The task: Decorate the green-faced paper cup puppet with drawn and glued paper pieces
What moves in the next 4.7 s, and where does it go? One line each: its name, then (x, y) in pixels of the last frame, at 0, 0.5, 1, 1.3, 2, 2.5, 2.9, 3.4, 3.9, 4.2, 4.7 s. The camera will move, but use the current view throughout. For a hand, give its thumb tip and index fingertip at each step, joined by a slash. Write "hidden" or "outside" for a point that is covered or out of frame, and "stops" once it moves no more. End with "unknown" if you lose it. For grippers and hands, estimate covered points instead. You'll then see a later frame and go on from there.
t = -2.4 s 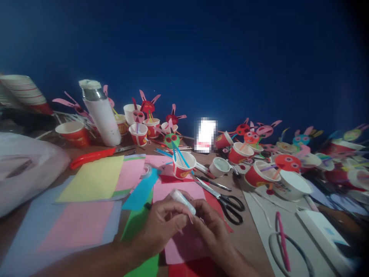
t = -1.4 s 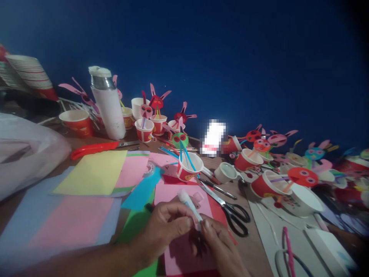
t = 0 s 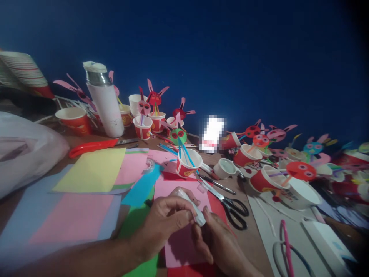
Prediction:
white glue stick: (192, 208) (193, 209) (192, 209) (191, 205) (190, 209) (189, 205) (190, 204) (190, 205) (189, 205) (189, 204) (207, 198)
left hand: (194, 213)/(198, 220) (194, 213)/(198, 218) (195, 214)/(198, 220) (194, 211)/(196, 218) (194, 214)/(196, 219) (193, 211)/(196, 216) (191, 209)/(193, 212) stops
right hand: (204, 208)/(199, 245) (206, 206)/(199, 246) (203, 208)/(199, 245) (199, 219)/(199, 227) (203, 208)/(197, 242) (199, 211)/(197, 239) (197, 217)/(197, 229) (199, 216)/(196, 230) (202, 210)/(196, 242) (190, 218)/(194, 210) (208, 204)/(208, 196)

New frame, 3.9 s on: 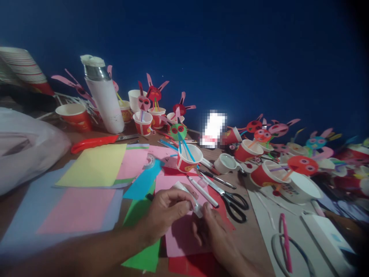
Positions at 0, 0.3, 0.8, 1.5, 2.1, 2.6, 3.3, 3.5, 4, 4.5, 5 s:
white glue stick: (189, 199) (189, 197) (207, 192) (210, 206) (209, 205) (209, 206) (207, 208) (206, 208) (206, 208) (207, 208) (204, 208)
small pink paper piece: hidden hidden (191, 204) (188, 196) (189, 198) (190, 199) hidden hidden hidden hidden hidden
left hand: (194, 203)/(195, 208) (193, 200)/(193, 204) (193, 201)/(193, 206) (187, 198)/(192, 191) (189, 203)/(198, 195) (188, 209)/(200, 199) (191, 209)/(201, 198) (191, 207)/(199, 196) (190, 203)/(195, 194) (189, 202)/(195, 191) (191, 207)/(198, 201)
right hand: (202, 203)/(196, 233) (190, 211)/(194, 203) (208, 197)/(208, 190) (210, 211)/(210, 199) (208, 210)/(208, 198) (206, 211)/(207, 199) (206, 215)/(204, 202) (205, 214)/(204, 203) (204, 213)/(203, 201) (206, 214)/(205, 203) (204, 214)/(200, 202)

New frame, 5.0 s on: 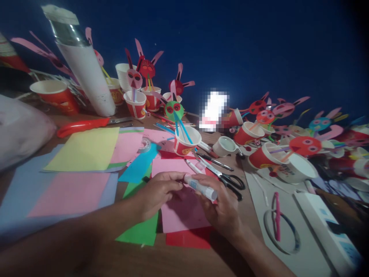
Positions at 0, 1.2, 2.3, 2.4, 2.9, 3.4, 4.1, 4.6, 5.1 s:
left hand: (187, 188)/(195, 182) (185, 190)/(195, 184) (184, 197)/(198, 187) (184, 197)/(199, 188) (187, 194)/(200, 182) (187, 191)/(198, 179) (184, 191)/(195, 180) (182, 194)/(197, 187) (183, 197)/(198, 189)

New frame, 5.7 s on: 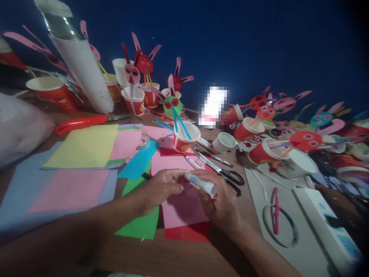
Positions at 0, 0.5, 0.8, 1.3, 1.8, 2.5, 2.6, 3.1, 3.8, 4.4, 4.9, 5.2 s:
white glue stick: (201, 183) (202, 183) (203, 182) (203, 181) (202, 183) (202, 184) (202, 185) (200, 186) (201, 186) (203, 184) (216, 166) (213, 163)
left hand: (186, 193)/(201, 177) (187, 188)/(199, 175) (186, 186)/(196, 176) (182, 187)/(194, 182) (178, 189)/(192, 184) (185, 194)/(202, 180) (186, 194)/(202, 180) (185, 193)/(199, 179) (186, 182)/(188, 183) (189, 174)/(189, 181) (183, 171)/(187, 173) (177, 164)/(184, 166)
right hand: (198, 189)/(198, 178) (199, 189)/(198, 177) (201, 188)/(200, 176) (201, 187)/(201, 175) (201, 187)/(200, 177) (202, 192)/(199, 179) (202, 192)/(199, 180) (202, 191)/(197, 179) (203, 194)/(199, 178) (205, 190)/(200, 176) (222, 169)/(217, 162) (218, 166)/(216, 162)

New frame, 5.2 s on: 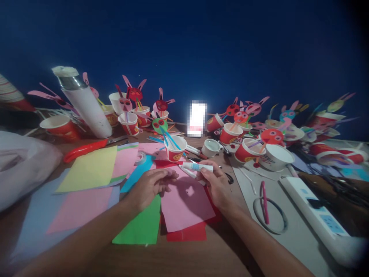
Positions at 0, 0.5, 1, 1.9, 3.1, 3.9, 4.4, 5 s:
white glue stick: (198, 167) (186, 175) (188, 174) (182, 179) (176, 181) stops
small pink paper piece: (175, 175) (167, 167) (169, 170) hidden (181, 186) (177, 182) stops
left hand: (168, 172)/(175, 174) (163, 167)/(166, 167) (165, 168)/(168, 168) (180, 182)/(183, 186) (179, 186)/(183, 191) (175, 183)/(180, 187) stops
right hand: (202, 169)/(201, 166) (193, 182)/(191, 178) (192, 181)/(192, 178) (184, 186)/(186, 180) (183, 192)/(184, 187) (178, 196)/(181, 199) (178, 191)/(180, 197) (178, 193)/(182, 193)

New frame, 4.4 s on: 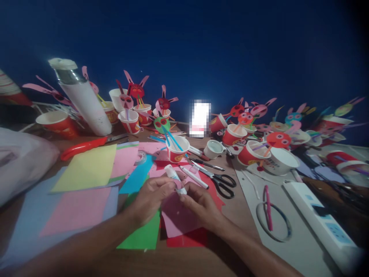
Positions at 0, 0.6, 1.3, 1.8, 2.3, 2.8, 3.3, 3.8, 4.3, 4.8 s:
white glue stick: (176, 181) (178, 182) (176, 182) (176, 184) (176, 183) (176, 182) (169, 172) (163, 161) (171, 175) (176, 186)
small pink paper piece: (178, 185) (179, 185) (178, 184) (179, 185) (179, 184) (177, 184) (170, 174) (167, 173) (173, 188) (174, 197)
clear glue stick cap: hidden hidden hidden hidden hidden hidden (194, 170) (194, 170) (193, 175) (191, 180)
left hand: (176, 185)/(181, 188) (177, 185)/(181, 190) (176, 185)/(180, 190) (177, 185)/(182, 190) (178, 184)/(182, 187) (177, 184)/(182, 188) (170, 174)/(173, 179) (164, 174)/(169, 177) (172, 185)/(176, 192) (172, 196)/(178, 206)
right hand: (181, 196)/(182, 201) (180, 197)/(184, 196) (184, 190)/(182, 205) (183, 192)/(182, 205) (184, 192)/(182, 204) (182, 194)/(178, 200) (191, 185)/(189, 189) (210, 166)/(206, 169) (198, 171)/(198, 167) (194, 181)/(192, 176)

